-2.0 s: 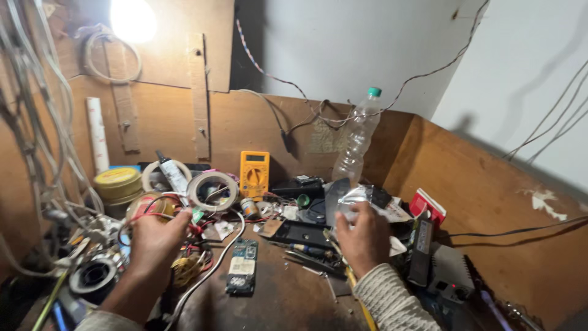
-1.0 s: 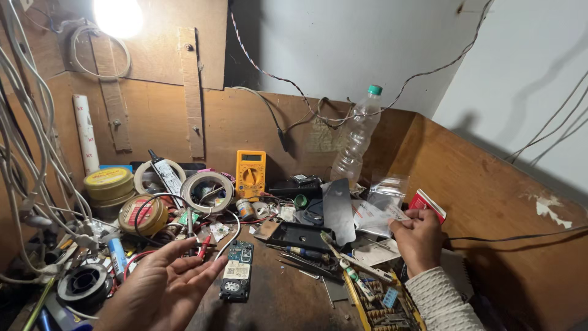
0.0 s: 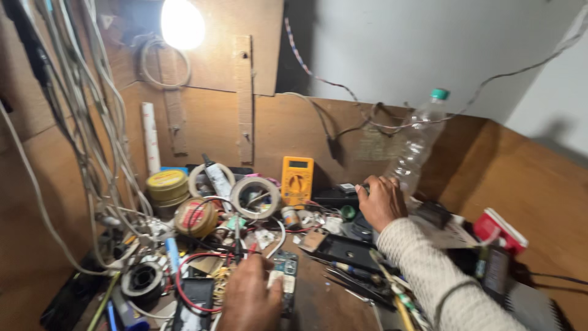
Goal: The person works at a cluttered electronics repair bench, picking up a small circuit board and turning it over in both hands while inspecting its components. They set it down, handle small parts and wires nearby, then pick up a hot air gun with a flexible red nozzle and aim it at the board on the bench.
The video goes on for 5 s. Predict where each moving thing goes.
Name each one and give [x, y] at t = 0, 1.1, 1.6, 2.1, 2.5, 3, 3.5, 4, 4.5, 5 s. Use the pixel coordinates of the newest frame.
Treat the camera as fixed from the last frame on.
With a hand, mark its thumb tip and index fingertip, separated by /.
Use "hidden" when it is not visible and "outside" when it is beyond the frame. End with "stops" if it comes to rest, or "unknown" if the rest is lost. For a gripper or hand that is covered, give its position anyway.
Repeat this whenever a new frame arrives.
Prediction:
small phone circuit board with screen: [284, 280] [286, 264] [267, 273] [287, 294] [288, 300] [285, 282] [274, 263] stops
black phone battery with white label: [348, 188] [348, 166] hidden hidden hidden [348, 278] [325, 265] [314, 254] [310, 252] [285, 268]
left hand: [281, 275]/[269, 258] [286, 261]/[280, 262] [254, 286]/[247, 271] [220, 277]/[273, 306] [263, 294]/[297, 305] [261, 279]/[293, 274] [249, 260]/[272, 252] [249, 258]/[272, 255] [249, 258]/[274, 256] [253, 262]/[272, 252]
right hand: [357, 187]/[367, 185] [349, 161]/[353, 162] [315, 271]/[322, 295] [315, 288]/[313, 301] [306, 286]/[301, 283] [311, 254]/[306, 257] [329, 265]/[323, 256] [324, 250]/[315, 243] [315, 262]/[308, 243] [294, 258]/[285, 249]

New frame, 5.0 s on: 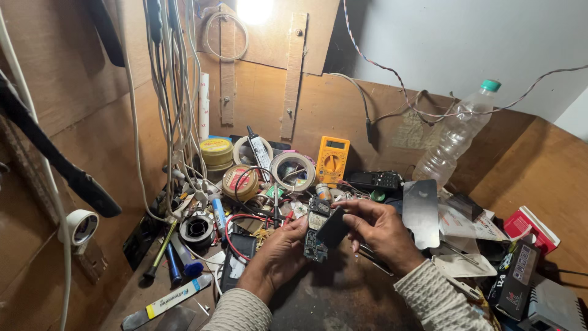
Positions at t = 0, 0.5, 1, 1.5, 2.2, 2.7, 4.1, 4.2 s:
small phone circuit board with screen: [316, 230] [315, 232] [312, 235] [310, 238] [313, 236] [335, 234] [348, 234] [349, 234]
black phone battery with white label: [334, 228] [323, 235] [320, 236] [318, 236] [320, 236] [341, 238] hidden hidden
left hand: [306, 219]/[322, 214] [308, 222]/[322, 219] [308, 222]/[323, 214] [308, 224]/[319, 214] [309, 224]/[318, 212] [316, 211]/[332, 223] [347, 223]/[356, 219] [346, 223]/[355, 219]
right hand: [346, 219]/[337, 211] [333, 222]/[331, 216] [321, 234]/[323, 219] [318, 248]/[319, 225] [313, 255]/[320, 229] [346, 230]/[335, 222] [377, 224]/[349, 217] [377, 223]/[350, 217]

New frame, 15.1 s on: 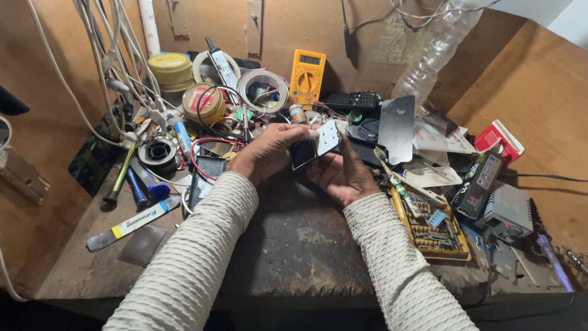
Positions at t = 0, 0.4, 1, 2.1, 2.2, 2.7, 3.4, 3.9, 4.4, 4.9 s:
small phone circuit board with screen: [314, 145] [314, 143] [313, 140] [312, 141] [313, 141] [322, 137] [316, 125] [310, 148] [323, 155] [309, 147]
black phone battery with white label: hidden hidden hidden hidden hidden hidden [337, 150] [373, 144] [370, 144] [367, 145]
left hand: [312, 132]/[324, 129] [310, 129]/[322, 128] [310, 125]/[321, 123] [310, 125]/[320, 124] [310, 125]/[321, 123] [325, 157]/[326, 117] [321, 150]/[310, 121] [305, 167]/[298, 107] [304, 168]/[321, 111] [296, 134]/[289, 129]
right hand: [343, 130]/[312, 143] [343, 130]/[315, 139] [342, 128]/[316, 139] [341, 129]/[317, 136] [341, 129]/[318, 135] [352, 132]/[329, 134] [343, 146]/[332, 149] [392, 133]/[402, 131] [335, 154]/[332, 162] [332, 154]/[325, 152]

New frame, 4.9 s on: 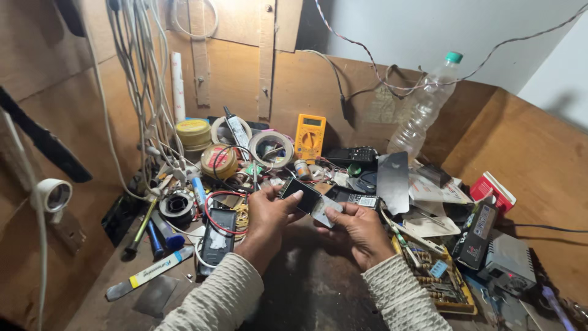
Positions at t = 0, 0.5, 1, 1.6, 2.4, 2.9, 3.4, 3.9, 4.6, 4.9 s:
small phone circuit board with screen: [311, 202] [315, 198] [292, 203] [299, 204] [299, 209] [298, 212] [298, 212] [297, 210] [290, 212] [287, 216]
left hand: [299, 191]/[293, 186] [294, 189]/[298, 200] [292, 200]/[290, 189] [299, 205]/[291, 191] [301, 204]/[299, 196] [295, 206]/[292, 199] [297, 206]/[293, 198] [295, 207]/[289, 196] [286, 202]/[282, 189] [284, 207]/[278, 187]
right hand: [330, 208]/[325, 207] [329, 206]/[330, 195] [325, 211]/[321, 205] [304, 220]/[312, 218] [308, 218]/[313, 219] [309, 220]/[313, 218] [308, 220]/[312, 219] [306, 219]/[309, 216] [306, 232]/[303, 213] [297, 238]/[296, 213]

